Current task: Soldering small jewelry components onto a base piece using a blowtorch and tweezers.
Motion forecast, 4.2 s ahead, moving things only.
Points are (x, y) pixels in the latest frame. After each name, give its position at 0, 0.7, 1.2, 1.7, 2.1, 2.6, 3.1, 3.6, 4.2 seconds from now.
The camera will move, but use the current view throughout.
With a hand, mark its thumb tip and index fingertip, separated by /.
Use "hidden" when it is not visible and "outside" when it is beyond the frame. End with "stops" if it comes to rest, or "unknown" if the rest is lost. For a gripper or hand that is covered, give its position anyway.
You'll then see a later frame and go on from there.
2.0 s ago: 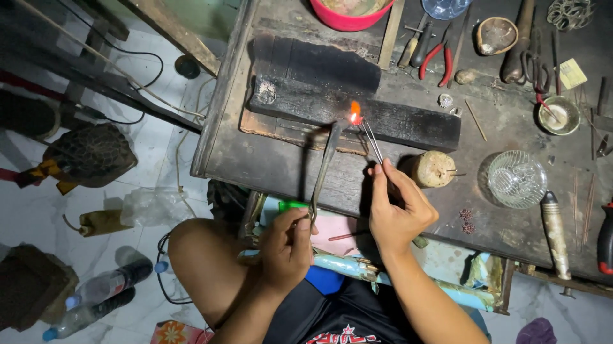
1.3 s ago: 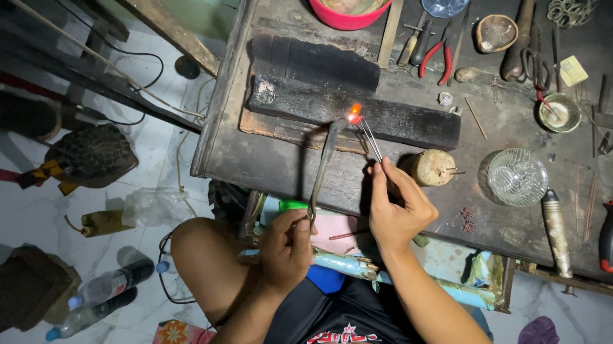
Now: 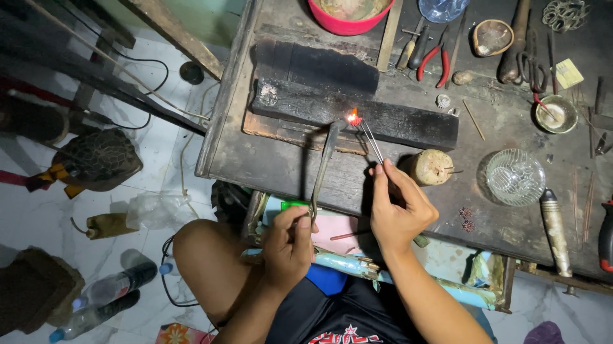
metal blowtorch: (322, 174) (91, 88) hidden hidden hidden hidden hidden hidden hidden
metal tweezers: (374, 143) (359, 181) (423, 237) (349, 230) (335, 114) (318, 106) (330, 111) (331, 111) (325, 104)
left hand: (304, 223)/(306, 212) (89, 86)/(104, 95) (209, 91)/(211, 90) (293, 213)/(301, 206) (312, 123)/(333, 114) (305, 104)/(316, 107) (315, 108)/(326, 111) (316, 108)/(327, 111) (307, 102)/(320, 104)
right hand: (382, 167)/(387, 162) (369, 196)/(372, 195) (427, 260)/(432, 269) (373, 242)/(380, 254) (320, 258)/(318, 254) (315, 277)/(319, 274) stops

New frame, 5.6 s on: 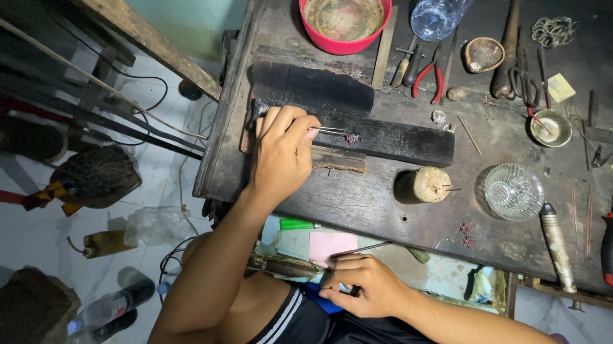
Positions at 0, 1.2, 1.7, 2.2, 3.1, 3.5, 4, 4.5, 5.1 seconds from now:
metal tweezers: (324, 130) (330, 125) (325, 119) (318, 177) (306, 218) (301, 216) (319, 221) (322, 222) (324, 223)
ribbed glass dish: (513, 192) (513, 192) (513, 192) (513, 192) (438, 260) (359, 209) stops
left hand: (308, 131)/(316, 130) (306, 118)/(320, 123) (308, 120)/(316, 118) (321, 174)/(323, 171) (312, 217)/(307, 217) (316, 212)/(309, 213) (329, 217)/(326, 218) (331, 219)/(326, 220) (333, 221)/(330, 221)
right hand: (319, 293)/(323, 291) (319, 293)/(324, 292) (320, 295)/(325, 292) (429, 251)/(432, 256) (420, 287)/(457, 225) (348, 240)/(376, 185) (345, 231)/(383, 184) (345, 232)/(380, 188) (344, 232)/(377, 190)

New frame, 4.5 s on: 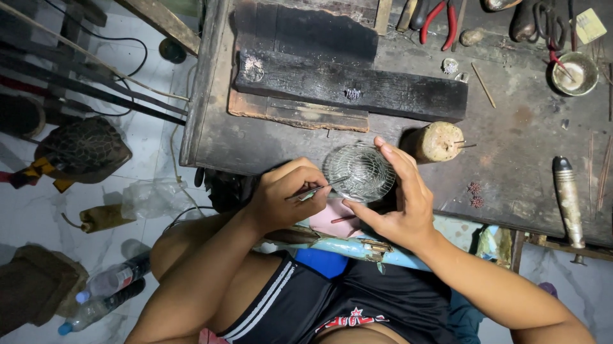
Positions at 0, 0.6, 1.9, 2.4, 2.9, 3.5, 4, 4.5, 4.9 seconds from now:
metal tweezers: (320, 188) (322, 190) (320, 190) (318, 190) (319, 190) (315, 190) (284, 150) (298, 105) (309, 99)
ribbed glass dish: (359, 173) (359, 173) (359, 174) (359, 175) (359, 174) (358, 174) (377, 195) (513, 197) (534, 154)
left hand: (329, 185)/(325, 186) (332, 186)/(329, 187) (332, 184)/(329, 187) (332, 185)/(328, 187) (333, 185)/(329, 187) (331, 183)/(328, 186) (307, 145)/(300, 148) (313, 104)/(306, 108) (320, 99)/(314, 100)
right hand: (345, 198)/(383, 149) (344, 198)/(380, 151) (344, 199)/(378, 152) (344, 199)/(378, 153) (343, 198)/(377, 154) (343, 199)/(377, 154) (361, 221)/(399, 168) (477, 222)/(562, 177) (500, 166)/(588, 132)

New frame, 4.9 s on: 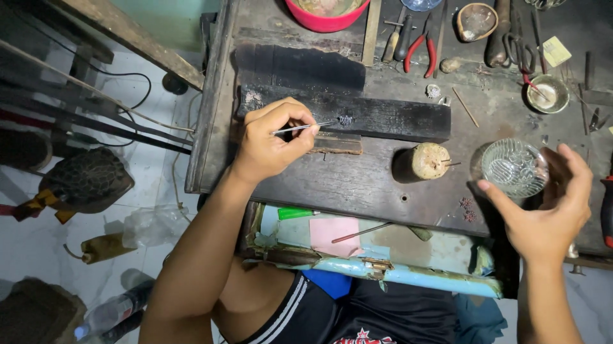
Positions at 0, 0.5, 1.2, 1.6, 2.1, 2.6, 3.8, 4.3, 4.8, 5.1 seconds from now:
metal tweezers: (305, 127) (308, 130) (311, 134) (311, 133) (312, 133) (311, 133) (312, 132) (319, 181) stops
left hand: (315, 126)/(309, 127) (318, 127)/(314, 129) (323, 128)/(317, 129) (324, 128)/(319, 129) (326, 128)/(321, 128) (325, 126)/(320, 128) (325, 127)/(320, 127) (336, 176)/(332, 176) (55, 135)/(79, 148) (142, 99)/(151, 104)
right hand: (486, 181)/(561, 147) (506, 199)/(556, 186) (298, 206)/(328, 143) (297, 205)/(326, 141) (298, 202)/(328, 141) (297, 202)/(327, 141) (298, 202)/(328, 141) (310, 223)/(326, 201) (332, 301)/(329, 295) (318, 332)/(332, 323)

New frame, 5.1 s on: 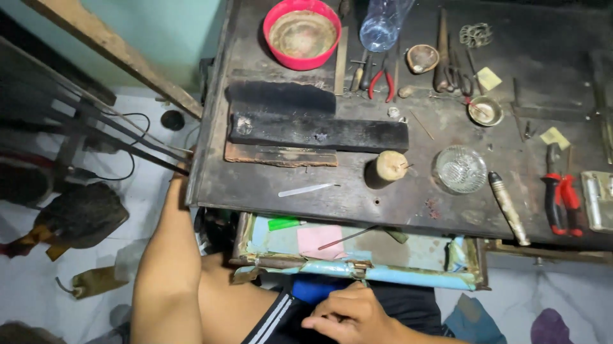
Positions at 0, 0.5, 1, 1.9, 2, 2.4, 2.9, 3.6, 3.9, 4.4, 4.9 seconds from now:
metal blowtorch: hidden (95, 274) (248, 271) (373, 218) (368, 220) (362, 230) (325, 219) (294, 205) (299, 201) (305, 198) (305, 202)
metal tweezers: (306, 189) (306, 189) (306, 189) (306, 189) (306, 189) (306, 189) (306, 189) (306, 189) (351, 206) (364, 178) (353, 159)
green lighter: (284, 224) (284, 224) (284, 224) (306, 221) (313, 207) (344, 195) (294, 255) (288, 240) (286, 235) stops
left hand: (147, 131)/(154, 135) (124, 279)/(139, 276) (264, 288)/(273, 276) (314, 234)/(311, 229) (317, 217)/(319, 220) (339, 181)/(354, 205) (299, 263)/(302, 241) (292, 255)/(289, 239) (295, 250)/(295, 238) (298, 246)/(295, 236) (297, 245)/(295, 234)
right hand: (304, 322)/(317, 316) (249, 335)/(237, 281) (283, 300)/(276, 306) (361, 285)/(381, 252) (358, 290)/(378, 258) (347, 299)/(371, 265) (319, 287)/(333, 243) (301, 223)/(299, 196) (330, 230)/(336, 227) (363, 211)/(368, 209) (359, 182)/(360, 181)

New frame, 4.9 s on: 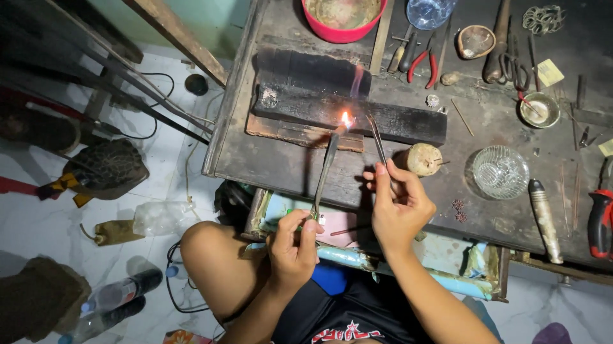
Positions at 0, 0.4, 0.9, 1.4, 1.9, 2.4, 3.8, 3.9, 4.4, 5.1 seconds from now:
metal tweezers: (378, 143) (370, 142) stops

